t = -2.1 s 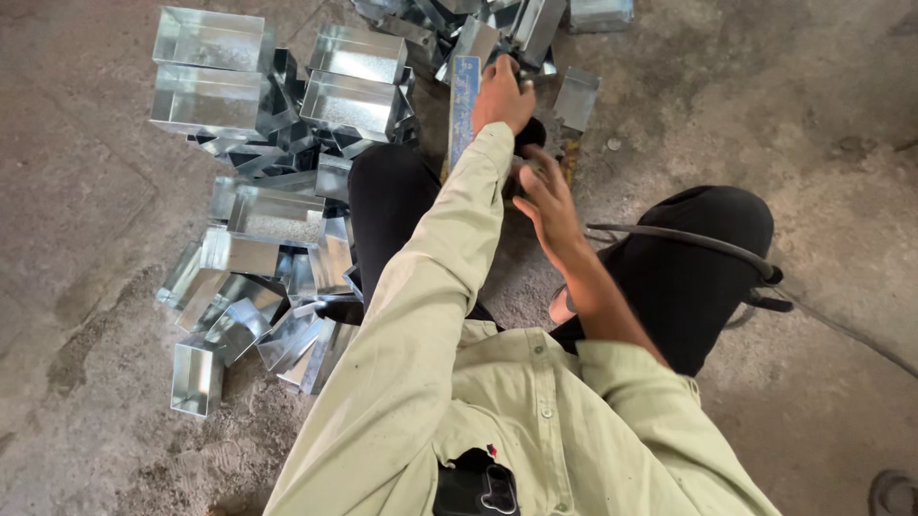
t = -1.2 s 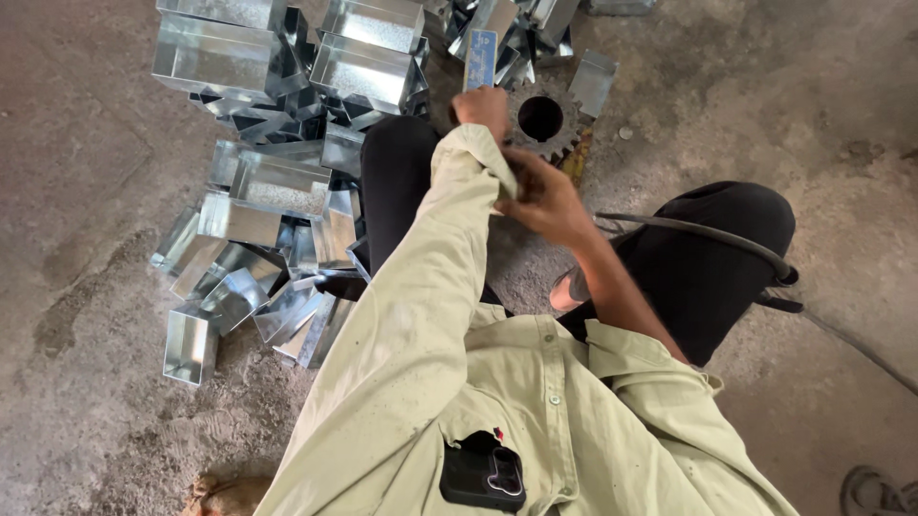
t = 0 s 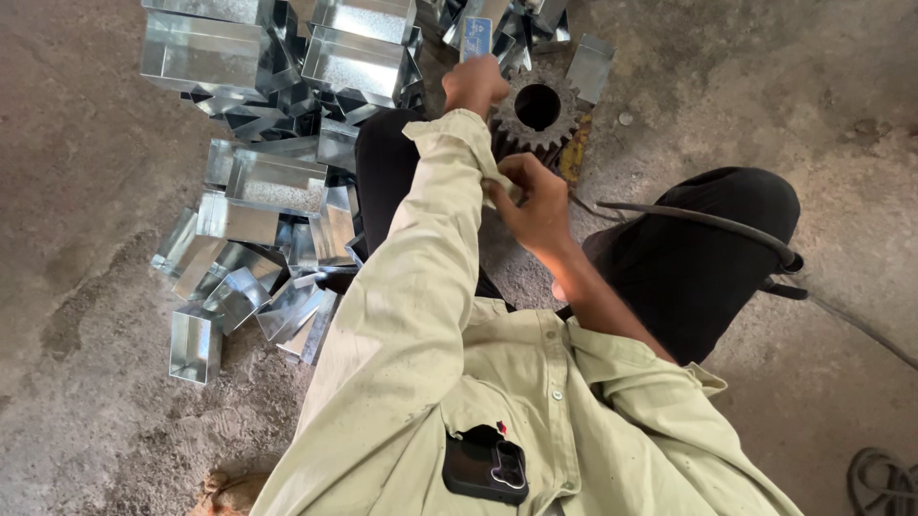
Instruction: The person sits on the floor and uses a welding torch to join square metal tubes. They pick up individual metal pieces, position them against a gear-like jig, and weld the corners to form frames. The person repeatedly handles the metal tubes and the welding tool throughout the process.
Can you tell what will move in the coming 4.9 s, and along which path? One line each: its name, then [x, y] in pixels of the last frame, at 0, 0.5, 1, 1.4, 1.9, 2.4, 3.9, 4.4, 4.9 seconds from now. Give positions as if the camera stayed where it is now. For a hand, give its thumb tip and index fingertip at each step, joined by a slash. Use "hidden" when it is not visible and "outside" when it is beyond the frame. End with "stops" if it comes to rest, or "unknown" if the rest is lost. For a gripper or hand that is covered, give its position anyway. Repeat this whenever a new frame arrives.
black welding electrode holder: [785, 281] [785, 281] [785, 281] [785, 281] [801, 293] outside [631, 145] [628, 149] [625, 152]
galvanized sheet-metal box: [277, 183] [277, 183] [277, 183] [233, 214] [285, 258] [408, 40] [591, 86] stops
left hand: [495, 89]/[486, 77] [490, 13]/[492, 14] [397, 63]/[391, 60] [259, 240]/[236, 248] [269, 203]/[247, 198] [332, 83]/[328, 56] [555, 148]/[557, 123] [522, 83]/[521, 72] [526, 73]/[526, 64]
right hand: [488, 178]/[497, 164] [483, 230]/[506, 226] [457, 397]/[462, 379] [722, 273]/[712, 310] [841, 289]/[760, 276] [889, 210]/[912, 191] [612, 164]/[660, 126] [610, 169]/[654, 131] [609, 173]/[652, 136]

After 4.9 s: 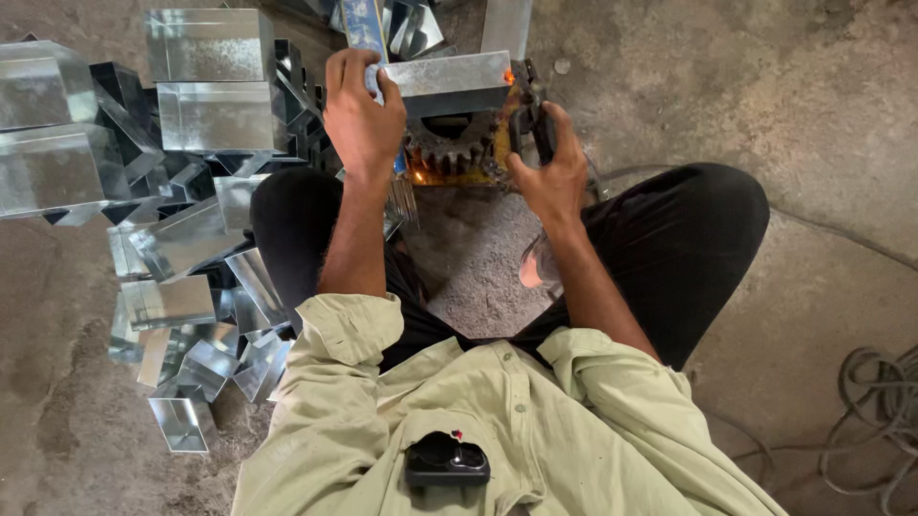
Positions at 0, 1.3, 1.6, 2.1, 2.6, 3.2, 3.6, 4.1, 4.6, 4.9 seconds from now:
black welding electrode holder: [532, 118] [579, 111] [578, 108] [560, 117] [555, 121] [553, 129] [592, 111] [603, 107] [590, 110] [582, 109]
galvanized sheet-metal box: [446, 83] [441, 84] [462, 92] [463, 85] [465, 87] [465, 87] [465, 87] [470, 81] [457, 98] [464, 92]
left hand: [380, 69]/[375, 60] [437, 79]/[434, 72] [434, 97]/[454, 94] [452, 69]/[468, 60] [424, 31]/[429, 20] [415, 34]/[423, 16] [380, 15]/outside [463, 105]/[461, 65] [443, 100]/[429, 63] [442, 81]/[451, 81]
right hand: [514, 154]/[549, 103] [535, 136]/[591, 96] [535, 139]/[589, 98] [514, 148]/[564, 108] [509, 151]/[555, 111] [506, 157]/[549, 113] [530, 137]/[587, 104] [543, 130]/[602, 104] [538, 134]/[594, 104] [529, 137]/[586, 103]

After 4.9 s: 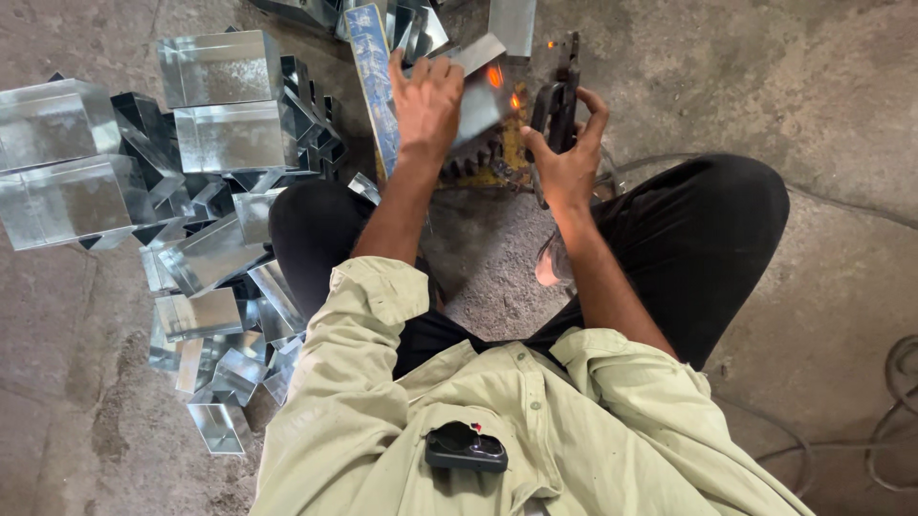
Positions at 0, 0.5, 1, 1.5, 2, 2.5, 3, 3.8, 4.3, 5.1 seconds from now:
black welding electrode holder: [559, 103] [547, 109] [538, 108] [537, 111] [538, 115] [560, 102] [569, 100] [535, 118] [522, 120] [550, 109]
galvanized sheet-metal box: [462, 92] [457, 74] [456, 76] [457, 80] [453, 81] [456, 80] [455, 70] [458, 93] [447, 91] [456, 98]
left hand: [440, 83]/[450, 82] [460, 87]/[463, 83] [459, 124]/[460, 79] [462, 138]/[464, 88] [466, 126]/[464, 99] [490, 100]/[474, 105] [453, 70]/[436, 72] [456, 90]/[452, 72] [420, 117]/[418, 110] [407, 109]/[402, 95]
right hand: [528, 132]/[583, 92] [517, 138]/[566, 86] [513, 147]/[561, 89] [508, 147]/[552, 84] [509, 147]/[549, 86] [524, 130]/[581, 75] [532, 131]/[593, 82] [504, 149]/[552, 100] [494, 156]/[540, 104] [507, 144]/[555, 96]

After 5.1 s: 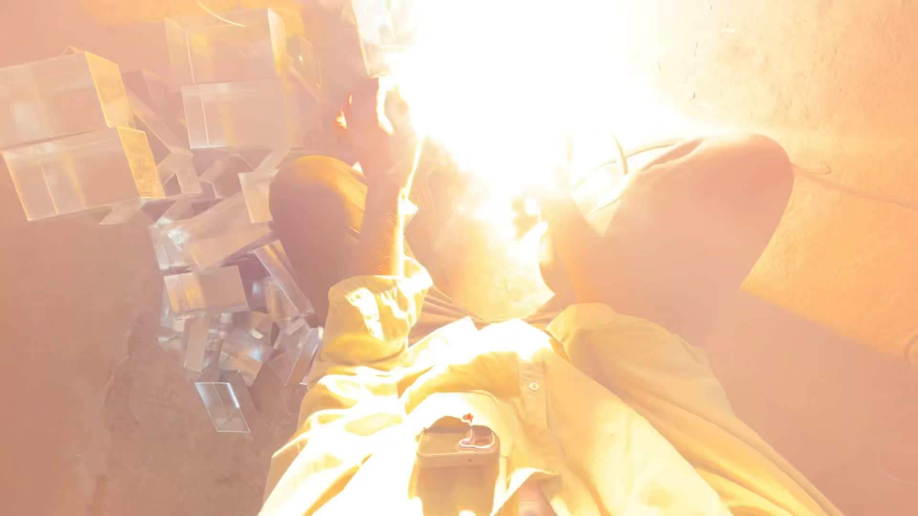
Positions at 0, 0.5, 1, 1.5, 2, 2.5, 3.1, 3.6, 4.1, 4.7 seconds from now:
black welding electrode holder: [544, 93] [562, 86] [555, 87] [537, 109] [529, 138] [523, 138] [568, 130] [595, 102] [601, 101] [586, 107]
galvanized sheet-metal box: hidden hidden hidden hidden [344, 372] [347, 359] [213, 299] [397, 74] [476, 75] [465, 75]
left hand: [402, 95]/[396, 80] [454, 108]/[456, 45] [378, 22]/outside [403, 209]/[394, 192] [297, 363]/[291, 370] [343, 344]/[320, 343] [227, 327]/[201, 333] [351, 61]/[354, 26] [442, 91]/[449, 43] [432, 213]/[428, 206]
right hand: [502, 130]/[550, 80] [527, 114]/[582, 70] [543, 112]/[572, 67] [513, 120]/[541, 88] [516, 125]/[519, 124] [505, 134]/[519, 120] [567, 119]/[565, 114] [581, 123]/[581, 104] [582, 115]/[592, 101] [563, 110]/[576, 98]

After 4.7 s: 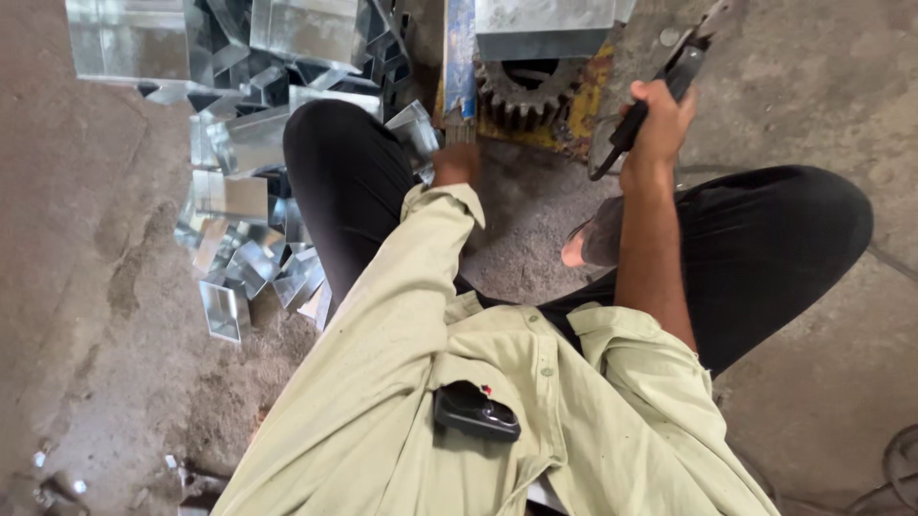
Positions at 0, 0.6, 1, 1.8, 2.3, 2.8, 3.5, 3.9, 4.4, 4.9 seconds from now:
black welding electrode holder: [666, 89] [664, 76] [658, 79] [700, 75] [710, 61] [728, 64] [684, 65] [685, 65] [679, 61] [668, 65]
thin welding rod: hidden hidden hidden [513, 205] [566, 185] [542, 18] [543, 7] [543, 21] [518, 4] [515, 0]
left hand: [466, 171]/[464, 163] [506, 208]/[500, 208] [479, 176]/[471, 170] [528, 135]/[547, 124] [574, 186]/[584, 161] [550, 29]/[562, 6] [557, 15]/outside [547, 10]/[546, 7] outside outside
right hand: [641, 87]/[657, 78] [626, 86]/[650, 76] [626, 87]/[648, 75] [662, 73]/[681, 68] [687, 88]/[713, 75] [685, 97]/[702, 89] [660, 119]/[652, 70] [657, 118]/[650, 72] [647, 104]/[652, 81] [644, 108]/[642, 83]

